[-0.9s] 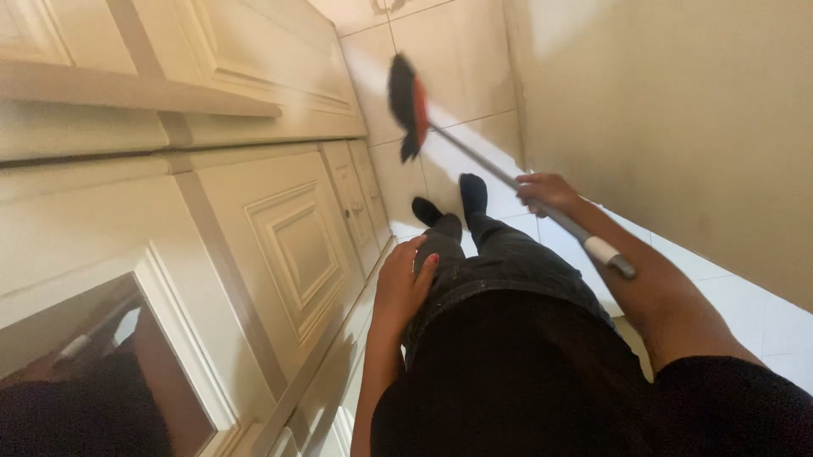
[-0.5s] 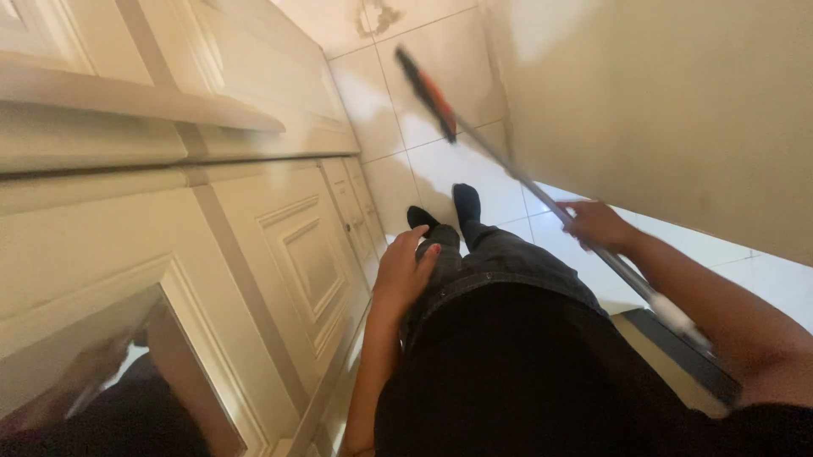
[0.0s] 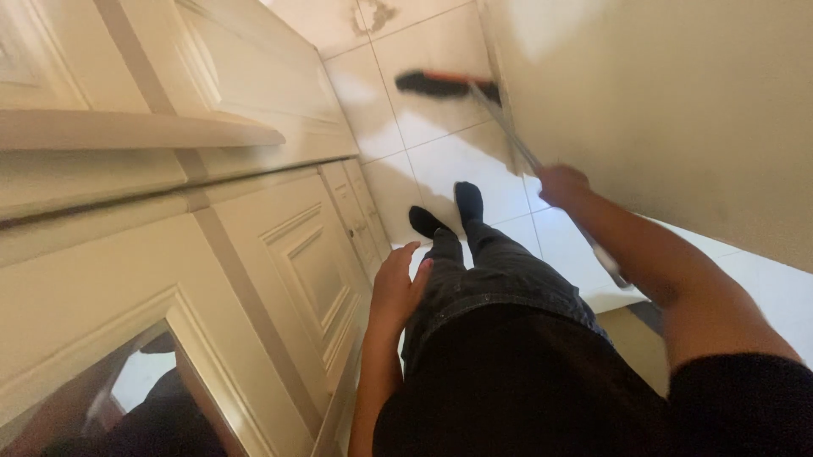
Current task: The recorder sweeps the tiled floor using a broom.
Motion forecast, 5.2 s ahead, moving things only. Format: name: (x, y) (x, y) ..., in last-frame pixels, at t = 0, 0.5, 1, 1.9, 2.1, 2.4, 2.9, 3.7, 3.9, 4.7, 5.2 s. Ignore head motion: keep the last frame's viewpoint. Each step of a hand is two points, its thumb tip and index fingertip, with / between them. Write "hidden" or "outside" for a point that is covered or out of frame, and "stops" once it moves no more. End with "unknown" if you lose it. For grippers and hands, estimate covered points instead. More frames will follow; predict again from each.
orange and black broom with grey handle: (508, 131) (531, 166) (515, 116) (495, 77) (486, 20) outside (473, 47) outside (467, 7) outside outside
left hand: (430, 261)/(418, 243) (429, 249)/(416, 231) (456, 214)/(441, 197) (401, 48)/(392, 41) (399, 49)/(392, 43) (388, 58)/(380, 51) (369, 45)/(362, 40) (347, 40)/(341, 35) (351, 30)/(344, 27) outside (351, 9)/(342, 10)
right hand: (543, 191)/(543, 179) (577, 227)/(570, 199) (548, 177)/(542, 165) (536, 140)/(530, 112) (524, 92)/(521, 70) (486, 0)/outside (519, 109)/(513, 84) (496, 34)/(492, 4) (517, 77)/(512, 52) (499, 14)/outside outside

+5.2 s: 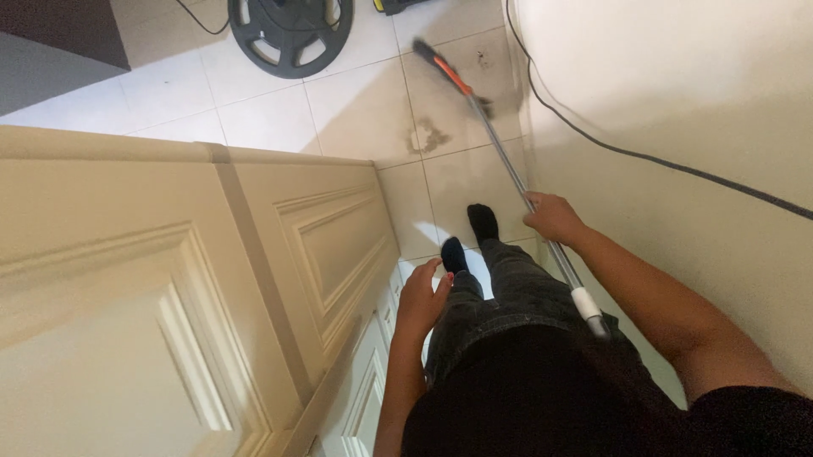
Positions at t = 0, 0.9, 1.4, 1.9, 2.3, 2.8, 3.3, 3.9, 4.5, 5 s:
orange and black broom with grey handle: (504, 159) (436, 125) (398, 124) (498, 133) (476, 214) (531, 169) (547, 207) (545, 229) (525, 183) (560, 302)
left hand: (450, 274)/(438, 258) (433, 266)/(423, 257) (435, 259)/(425, 248) (435, 264)/(425, 252) (443, 281)/(433, 266) (434, 304)/(424, 287) (434, 299)/(424, 283) (433, 294)/(422, 278) (453, 298)/(445, 282) (506, 309)/(499, 288)
right hand: (529, 220)/(528, 194) (469, 153)/(464, 143) (426, 150)/(421, 137) (526, 182)/(524, 167) (519, 252)/(512, 233) (552, 231)/(555, 207) (576, 262)/(572, 249) (588, 299)/(582, 270) (543, 244)/(538, 231) (562, 377)/(555, 348)

